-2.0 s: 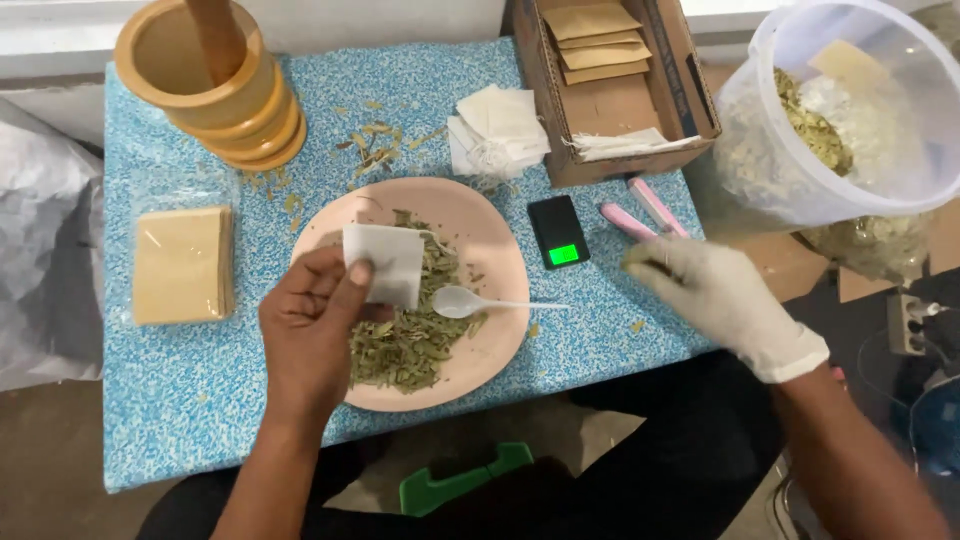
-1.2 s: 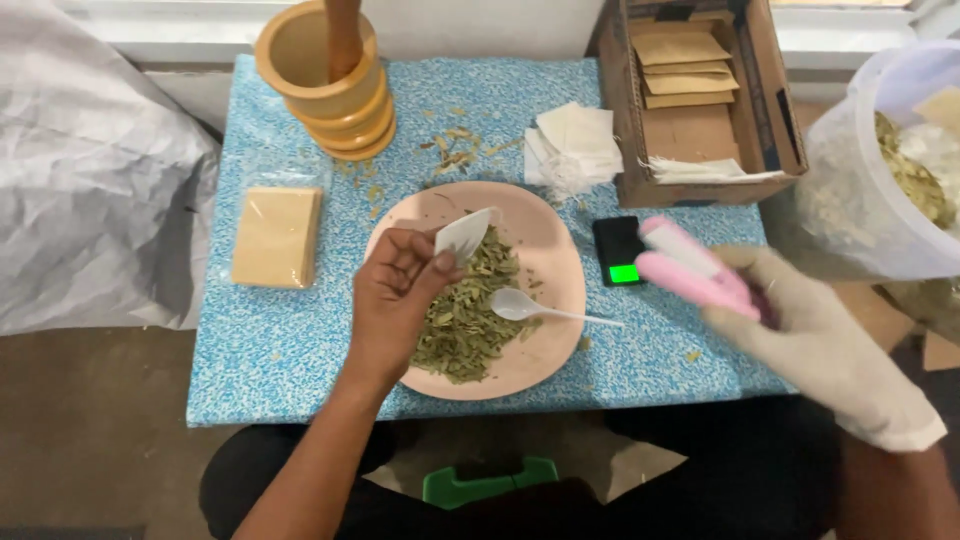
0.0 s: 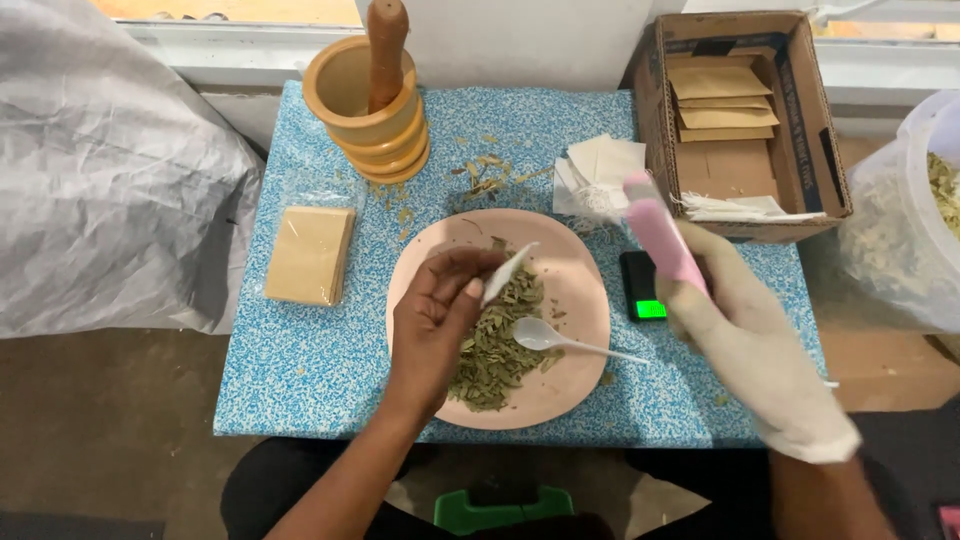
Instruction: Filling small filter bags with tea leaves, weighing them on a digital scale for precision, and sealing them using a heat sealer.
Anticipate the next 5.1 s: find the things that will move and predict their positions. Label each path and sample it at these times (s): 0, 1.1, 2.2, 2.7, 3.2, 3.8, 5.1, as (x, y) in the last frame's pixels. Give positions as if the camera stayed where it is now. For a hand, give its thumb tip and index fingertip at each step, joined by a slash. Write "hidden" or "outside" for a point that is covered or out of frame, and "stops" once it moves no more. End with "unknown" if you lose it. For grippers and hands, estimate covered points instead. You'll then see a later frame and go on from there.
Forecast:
white filter bag: (506, 274) (507, 272) (528, 300) (534, 303) stops
pink heat sealer: (669, 252) (652, 259) (594, 303) (593, 299) (588, 292) stops
left hand: (484, 286)/(486, 258) (488, 290)/(496, 270) (523, 316)/(527, 296) (520, 309)/(523, 290) (518, 310)/(527, 293) (515, 307)/(523, 293) (513, 300)/(519, 286)
right hand: (668, 283)/(651, 231) (642, 289)/(630, 225) (581, 327)/(574, 284) (578, 315)/(574, 276) (582, 316)/(574, 286) (584, 319)/(579, 285) (577, 309)/(570, 270)

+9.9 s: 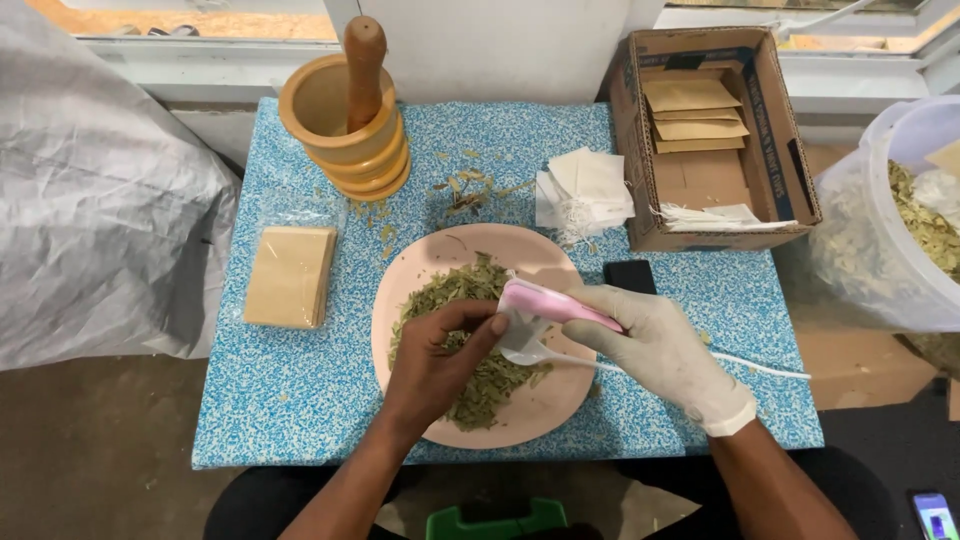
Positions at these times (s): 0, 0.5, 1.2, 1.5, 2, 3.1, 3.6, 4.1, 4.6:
pink heat sealer: (570, 307) (570, 307) (570, 307) (569, 307) (568, 306) (569, 310) (568, 311) (566, 315) (665, 289)
right hand: (561, 324)/(550, 290) (564, 327)/(557, 296) (564, 326)/(556, 294) (562, 321)/(556, 293) (561, 323)/(553, 293) (562, 325)/(543, 297) (561, 324)/(545, 295) (558, 327)/(545, 294) (666, 322)/(653, 268)

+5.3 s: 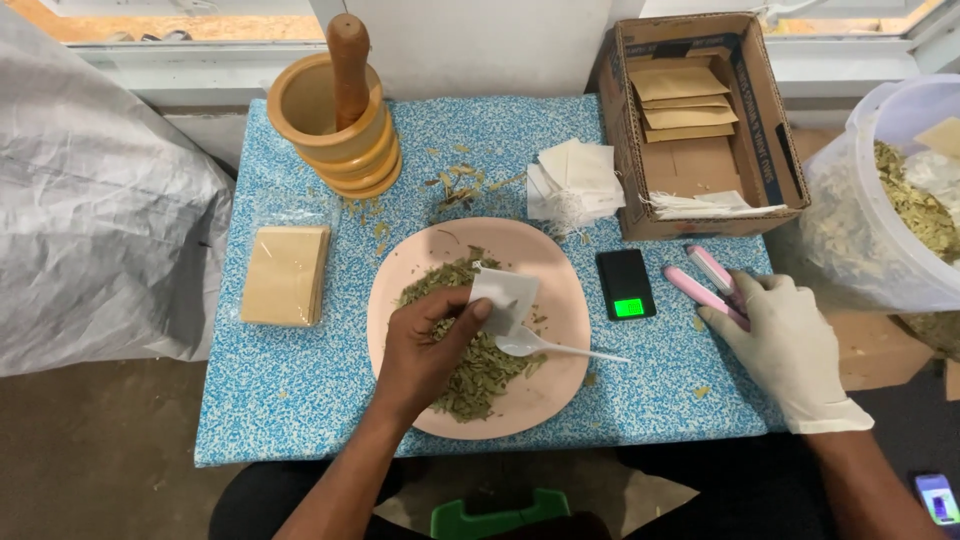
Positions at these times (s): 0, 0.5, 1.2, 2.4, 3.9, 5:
white filter bag: (502, 300) (527, 319) (513, 312) (722, 188) (708, 211) (708, 211)
left hand: (483, 308)/(494, 297) (507, 331)/(515, 315) (495, 328)/(499, 313) (479, 308)/(490, 297) stops
right hand: (702, 313)/(733, 299) (696, 307)/(697, 270) (514, 317)/(495, 267) (738, 177)/(735, 182) (736, 237)/(738, 234) (724, 241)/(700, 194)

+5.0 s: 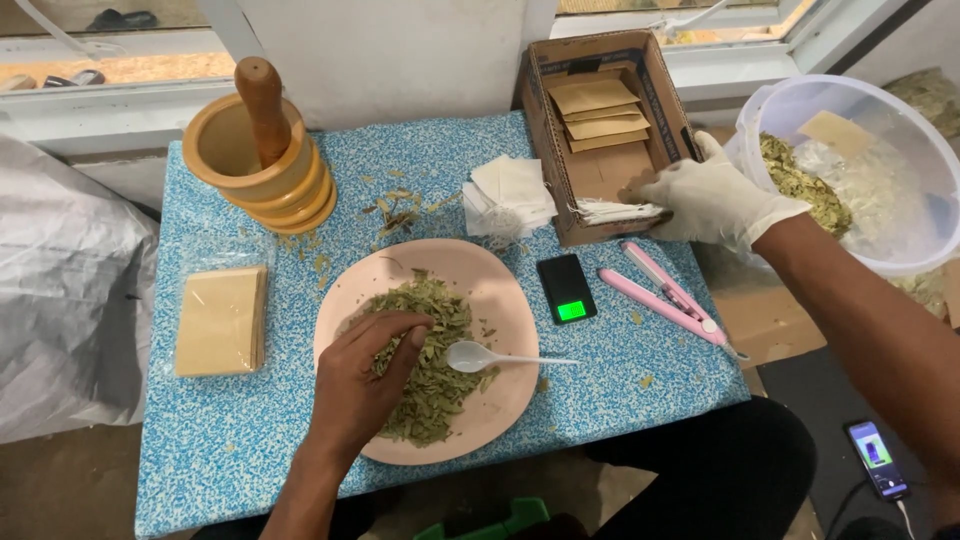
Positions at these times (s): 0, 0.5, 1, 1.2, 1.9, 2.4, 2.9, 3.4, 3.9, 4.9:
white filter bag: hidden hidden hidden (500, 178) (508, 180) (434, 346) (438, 351) (427, 361) (423, 367) (379, 332)
left hand: (423, 336)/(431, 321) (398, 328)/(410, 314) (332, 304)/(340, 285) (319, 305)/(331, 286) (342, 318)/(351, 300) (427, 371)/(377, 320) (419, 350)/(419, 334) (416, 341)/(424, 334) (412, 359)/(429, 320) (398, 340)/(387, 295)
right hand: (650, 236)/(624, 195) (634, 246)/(611, 161) (535, 204)/(533, 191) (528, 209)/(519, 182) (535, 168)/(532, 163) (417, 365)/(431, 364) (470, 335)/(474, 311) (449, 359)/(428, 331) (457, 356)/(429, 345) (501, 314)/(501, 298)

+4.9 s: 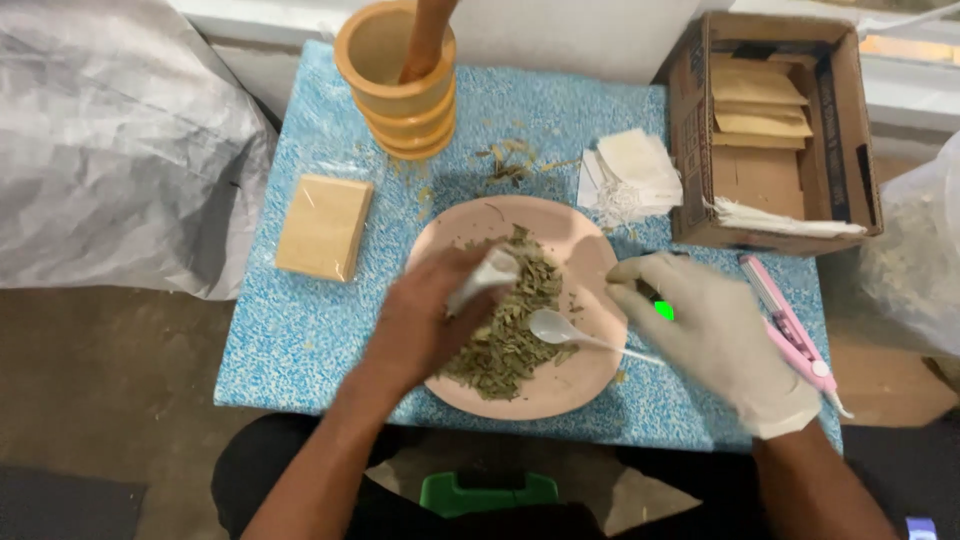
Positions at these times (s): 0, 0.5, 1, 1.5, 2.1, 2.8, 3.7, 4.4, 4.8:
white filter bag: (485, 279) (458, 262) (460, 267) (466, 271) (495, 286) (516, 301) (519, 317) (498, 299) (478, 296)
white plastic spoon: (579, 337) (579, 335) (622, 331) (579, 332) (594, 301) (604, 283) (562, 301) (594, 270) (611, 348)
left hand: (500, 293)/(503, 244) (477, 271)/(473, 222) (476, 281)/(469, 236) (481, 283)/(477, 234) (507, 304)/(511, 254) (522, 324)/(526, 274) (525, 342)/(533, 265) (518, 317)/(513, 242) (506, 310)/(495, 226)
right hand: (611, 295)/(611, 279) (589, 348)/(612, 333) (661, 315)/(662, 319) (602, 327)/(611, 333) (612, 304)/(610, 295) (644, 284)/(633, 270) (654, 280)/(617, 308) (635, 251)/(653, 270) (632, 347)/(628, 342)

